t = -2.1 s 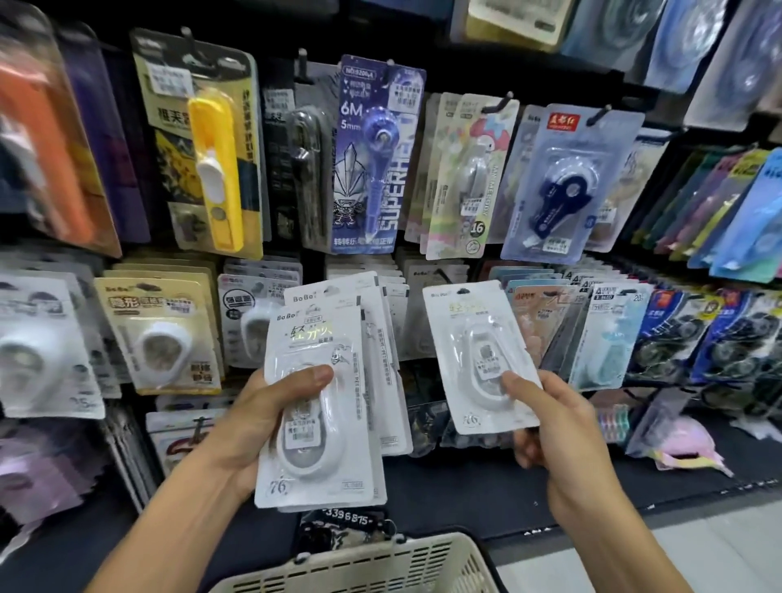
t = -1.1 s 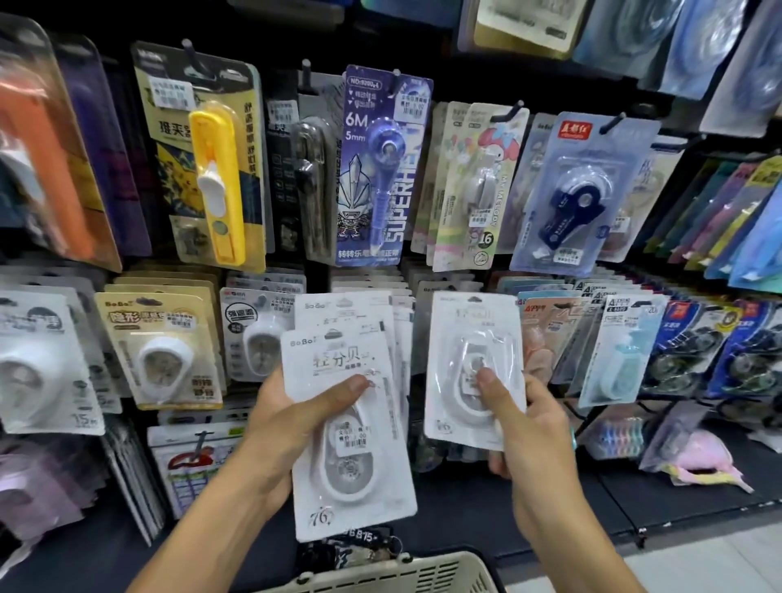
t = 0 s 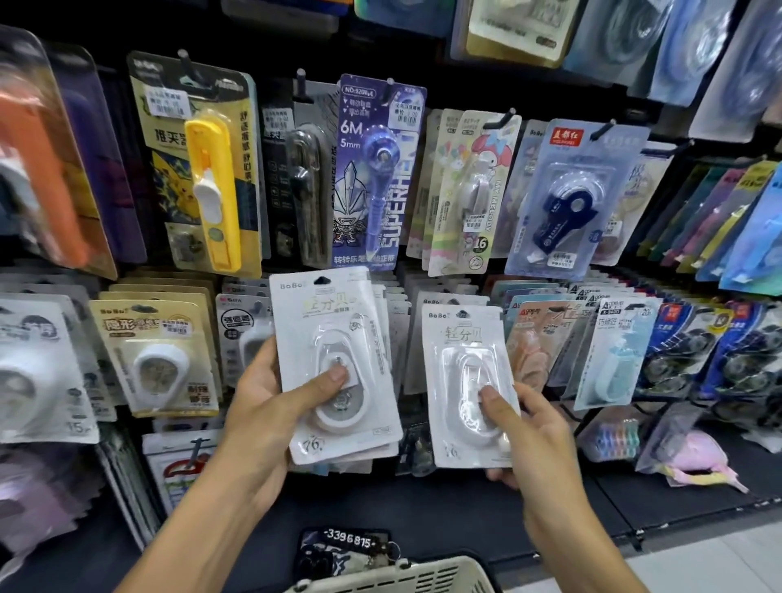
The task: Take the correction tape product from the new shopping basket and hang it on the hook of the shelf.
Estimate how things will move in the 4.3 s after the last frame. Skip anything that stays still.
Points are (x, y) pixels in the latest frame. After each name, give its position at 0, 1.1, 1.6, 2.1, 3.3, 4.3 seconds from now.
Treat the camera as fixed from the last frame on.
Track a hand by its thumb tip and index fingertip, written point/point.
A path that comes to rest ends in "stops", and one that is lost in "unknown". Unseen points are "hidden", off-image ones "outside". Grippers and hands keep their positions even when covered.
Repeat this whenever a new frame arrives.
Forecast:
white correction tape pack: (335, 364) (471, 374) (446, 348) hidden hidden hidden
white correction tape pack: hidden (350, 375) (364, 373) (464, 376) (431, 322) (431, 322)
left hand: (346, 387)/(326, 330) (348, 384)/(341, 335) (371, 383)/(359, 342) (382, 401)/(374, 335) (361, 448)/(373, 383) outside
right hand: (484, 387)/(481, 386) (488, 400)/(483, 386) (434, 408)/(462, 379) (463, 375)/(474, 344) (426, 426)/(416, 375) outside

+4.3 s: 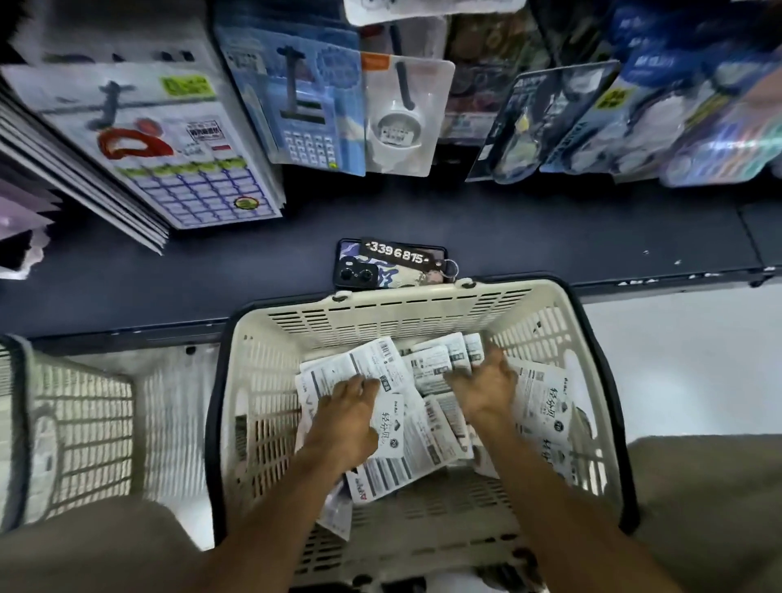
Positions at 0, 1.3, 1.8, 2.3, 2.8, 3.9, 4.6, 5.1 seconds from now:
left hand: (366, 425)/(375, 374) (503, 305)/(532, 331) outside/(733, 90) unknown
right hand: (445, 374)/(481, 348) (563, 447)/(541, 382) unknown

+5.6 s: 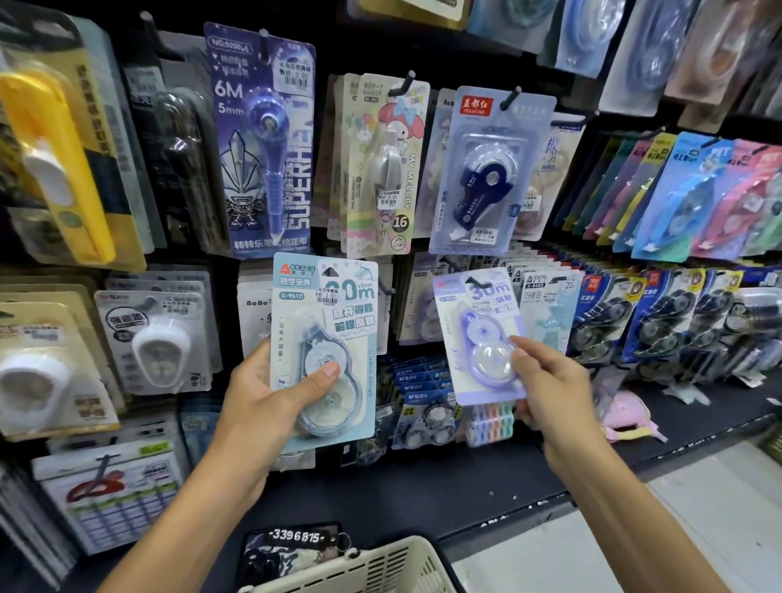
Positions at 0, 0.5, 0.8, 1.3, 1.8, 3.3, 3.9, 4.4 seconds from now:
purple 30m correction tape pack: (481, 336) (428, 303) (428, 303) (428, 303) hidden hidden hidden hidden
light blue 30m correction tape pack: (324, 351) (349, 346) (478, 344) (490, 348) (437, 302) stops
pink correction tape pack: hidden hidden hidden hidden hidden outside (389, 455) (490, 358)
white correction tape pack: hidden hidden hidden hidden hidden (328, 525) (321, 408) (323, 366)
light blue 30m correction tape pack: hidden hidden hidden hidden hidden hidden (299, 527) (271, 433)
left hand: (336, 374)/(327, 338) (358, 367)/(351, 334) (339, 380)/(330, 322) (310, 400)/(307, 329) (273, 471)/(284, 448) outside (335, 476)/(321, 434) (301, 402)/(291, 354)
right hand: (514, 352)/(505, 336) (394, 375)/(417, 331) (485, 371)/(506, 333) (503, 363)/(504, 334) (425, 416)/(419, 393) outside/(343, 591) (383, 484)/(394, 436) (494, 351)/(517, 310)

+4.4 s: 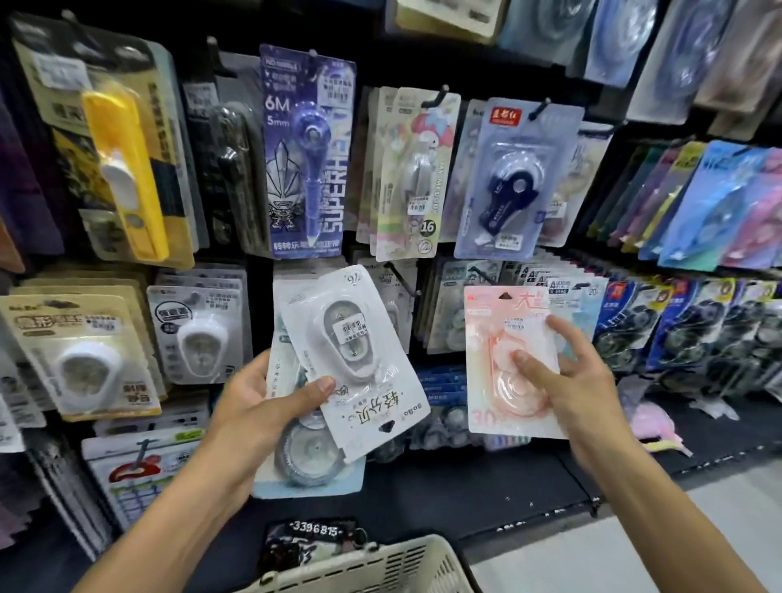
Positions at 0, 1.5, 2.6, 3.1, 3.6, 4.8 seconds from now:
pink correction tape pack: (513, 361) (475, 316) stops
white correction tape pack: (354, 362) (362, 415) (431, 362) (433, 351) (436, 357) (391, 315)
light blue 30m correction tape pack: (305, 422) (297, 414) (265, 396) (272, 392) (276, 394) (520, 345)
left hand: (334, 394)/(324, 350) (337, 433)/(337, 387) (262, 377)/(259, 341) (268, 373)/(264, 337) (274, 376)/(269, 340) (330, 399)/(328, 333)
right hand: (517, 354)/(541, 314) (379, 404)/(375, 316) (436, 390)/(433, 383) (436, 383)/(435, 375) (443, 385)/(443, 378) (529, 371)/(557, 332)

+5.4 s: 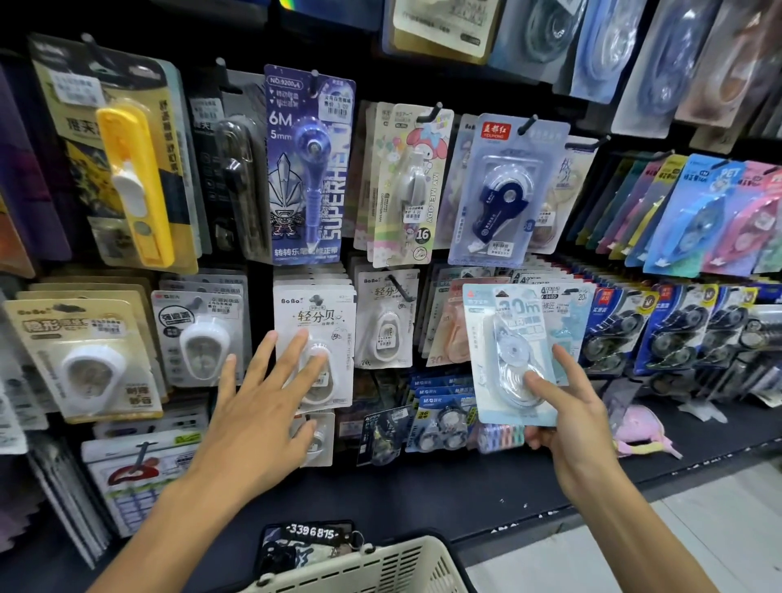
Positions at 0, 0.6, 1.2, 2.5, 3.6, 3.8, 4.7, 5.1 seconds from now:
light blue 30m correction tape pack: (511, 355) (476, 323) (472, 316) stops
left hand: (318, 408)/(314, 338) (320, 412)/(320, 341) outside/(331, 566) outside outside outside outside outside
right hand: (522, 375)/(543, 343) (475, 370)/(463, 322) (409, 571)/(397, 543) outside outside outside outside (365, 565)/(359, 576)

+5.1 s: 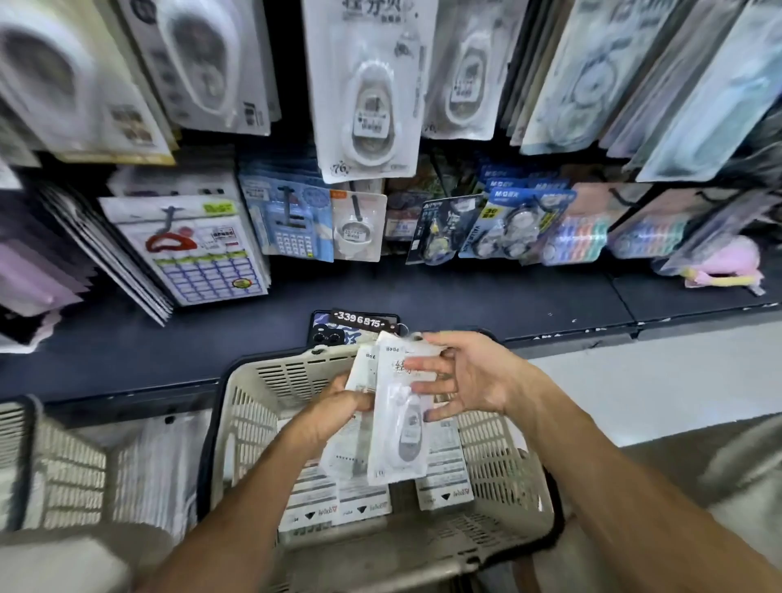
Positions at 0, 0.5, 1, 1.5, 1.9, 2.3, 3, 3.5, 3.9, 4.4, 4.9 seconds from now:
white correction tape pack: (402, 410) (433, 402) (482, 314) (622, 29) (586, 18) outside outside hidden hidden hidden hidden
white correction tape pack: hidden (433, 422) (442, 367) (379, 181) (383, 160) (384, 130) (582, 53) outside stops
white correction tape pack: (349, 422) (369, 424) (372, 347) (220, 40) (227, 31) outside (315, 18) (321, 15) (355, 22) outside outside
PET correction tape pack with barcode back: hidden hidden (396, 207) outside outside outside outside outside outside (271, 54) (285, 56)
left hand: (381, 405)/(387, 389) (392, 367)/(411, 368) (413, 292)/(405, 273) (339, 106)/(319, 36) (332, 74)/(311, 21) (365, 13)/(314, 9) (335, 30)/(314, 13) (340, 20)/(317, 16) (348, 47)/(324, 3) (279, 13)/outside (292, 29)/outside
right hand: (418, 347)/(409, 356) (425, 345)/(462, 314) (466, 309)/(501, 245) (585, 86)/(620, 45) (563, 60)/(579, 18) (398, 179)/(404, 159) (609, 55)/(601, 69) (450, 131)/(483, 69) (405, 170)/(424, 168) (466, 172)/(511, 112) (654, 109)/(607, 66)

